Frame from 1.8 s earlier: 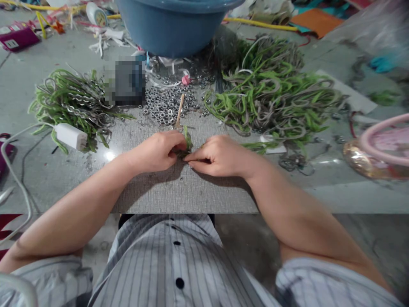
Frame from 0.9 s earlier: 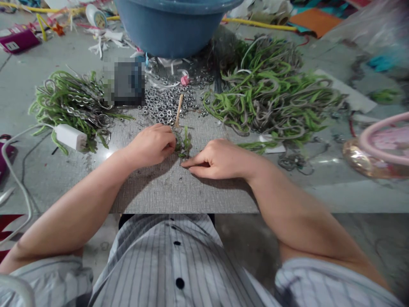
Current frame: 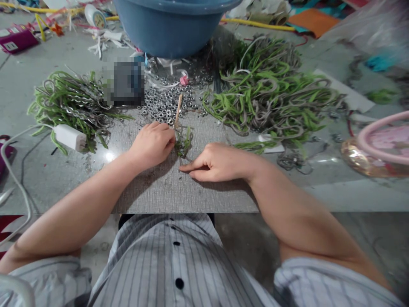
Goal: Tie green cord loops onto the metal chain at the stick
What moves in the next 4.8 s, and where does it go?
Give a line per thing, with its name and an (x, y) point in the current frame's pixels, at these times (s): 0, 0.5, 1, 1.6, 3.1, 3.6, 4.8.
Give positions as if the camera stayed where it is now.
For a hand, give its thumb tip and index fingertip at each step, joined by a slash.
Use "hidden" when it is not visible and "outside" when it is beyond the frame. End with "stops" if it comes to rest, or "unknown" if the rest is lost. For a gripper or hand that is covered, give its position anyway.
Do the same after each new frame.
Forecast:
left hand: (169, 142)/(169, 145) (183, 149)/(178, 127) (185, 158)/(175, 128) (188, 164)/(178, 130) (183, 160)/(165, 126) (171, 143)/(173, 141) (184, 153)/(173, 146)
right hand: (193, 174)/(180, 173) (191, 140)/(181, 135) (185, 151)/(175, 133) (188, 156)/(169, 142) (188, 152)/(202, 128) (196, 142)/(187, 137) (192, 151)/(194, 151)

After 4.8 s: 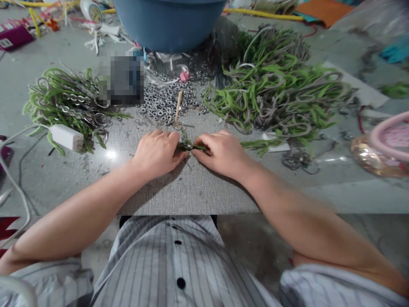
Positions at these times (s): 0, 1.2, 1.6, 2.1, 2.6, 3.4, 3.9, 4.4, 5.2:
left hand: (184, 152)/(172, 145) (171, 155)/(179, 146) (171, 153)/(178, 148) (175, 152)/(172, 152) (175, 165)/(173, 169) (164, 154)/(174, 151) (180, 155)/(170, 150) (174, 158)/(174, 160) (179, 163)/(169, 159)
right hand: (192, 150)/(194, 150) (194, 154)/(193, 155) (200, 164)/(207, 166) (200, 163)/(207, 167) (199, 163)/(203, 167) (200, 153)/(187, 148) (190, 157)/(192, 153) (194, 158)/(194, 162) (200, 168)/(204, 171)

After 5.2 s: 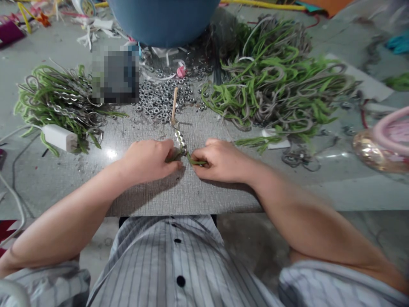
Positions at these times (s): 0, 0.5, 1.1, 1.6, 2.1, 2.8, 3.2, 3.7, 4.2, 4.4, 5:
left hand: (176, 163)/(166, 158) (170, 160)/(166, 163) (175, 158)/(167, 167) (159, 153)/(165, 153) (159, 153)/(164, 152) (170, 155)/(165, 154) (165, 162)/(161, 166) (162, 166)/(158, 171) (165, 149)/(168, 144) (164, 148)/(165, 147) (161, 152)/(164, 152)
right hand: (197, 167)/(202, 170) (197, 167)/(203, 170) (187, 156)/(183, 155) (192, 154)/(180, 148) (193, 146)/(184, 144) (180, 161)/(186, 157) (188, 157)/(193, 163) (190, 163)/(195, 167) (178, 152)/(179, 149) (182, 150)/(179, 153) (186, 152)/(177, 152)

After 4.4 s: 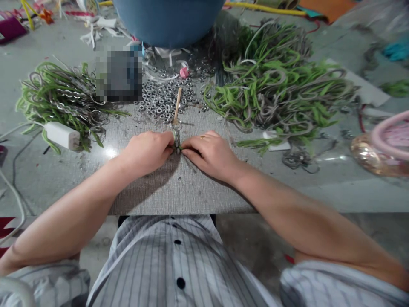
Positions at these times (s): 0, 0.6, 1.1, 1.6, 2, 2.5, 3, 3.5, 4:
left hand: (166, 148)/(167, 147) (164, 151)/(166, 151) (168, 152)/(166, 156) (166, 155)/(169, 157) (163, 158)/(171, 160) (165, 155)/(167, 157) (168, 155)/(166, 160) (167, 159)/(166, 167) (195, 146)/(179, 158)
right hand: (183, 150)/(181, 152) (188, 151)/(179, 152) (184, 154)/(187, 157) (190, 159)/(185, 161) (195, 160)/(182, 159) (185, 157)/(185, 159) (187, 158)/(191, 163) (189, 163)/(196, 167) (185, 157)/(181, 157)

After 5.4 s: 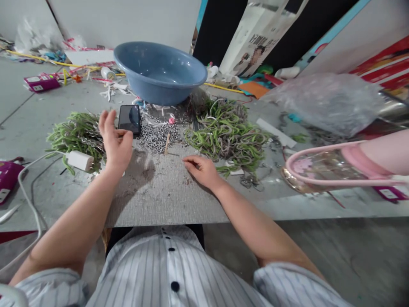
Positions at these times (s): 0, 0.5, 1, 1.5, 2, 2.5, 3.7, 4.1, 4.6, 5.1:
green cord: (226, 169) (223, 167) (193, 150) (177, 152) (173, 157) (170, 140) (165, 154) (169, 154) stops
left hand: (137, 133)/(124, 114) (161, 155)/(164, 144) (171, 164)/(175, 146) (176, 158)/(176, 158) (170, 150)/(174, 154) (130, 125)/(147, 133) (134, 132)/(134, 131) (156, 149)/(160, 140) (168, 156)/(169, 155) (166, 154)/(169, 153)
right hand: (185, 163)/(181, 162) (224, 159)/(218, 158) (196, 150)/(196, 152) (179, 151)/(178, 150) (177, 159)/(173, 154) (201, 149)/(190, 145) (209, 141)/(204, 132) (180, 153)/(177, 152) (179, 154)/(177, 154) (173, 162)/(173, 162)

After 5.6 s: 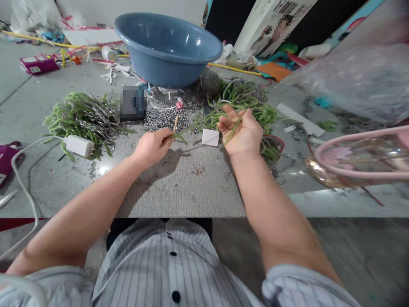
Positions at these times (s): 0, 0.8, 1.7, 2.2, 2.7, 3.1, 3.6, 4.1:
green cord: (177, 136) (180, 156) (180, 157) (167, 156) stops
green cord: (233, 130) (210, 125) hidden hidden hidden hidden hidden hidden
gray cord: (179, 149) (182, 143) (180, 144) (180, 136) (180, 147) stops
left hand: (170, 140)/(172, 140) (175, 152)/(178, 153) (183, 147)/(177, 146) (171, 130)/(168, 140) (131, 105)/(133, 115) (132, 105)/(133, 114) (149, 109)/(146, 123) (150, 111)/(148, 124)
right hand: (248, 107)/(228, 115) (205, 127)/(201, 121) (182, 144)/(182, 146) (188, 139)/(182, 137) (219, 128)/(212, 127) (232, 124)/(226, 125) (227, 122)/(229, 118) (213, 131)/(211, 135)

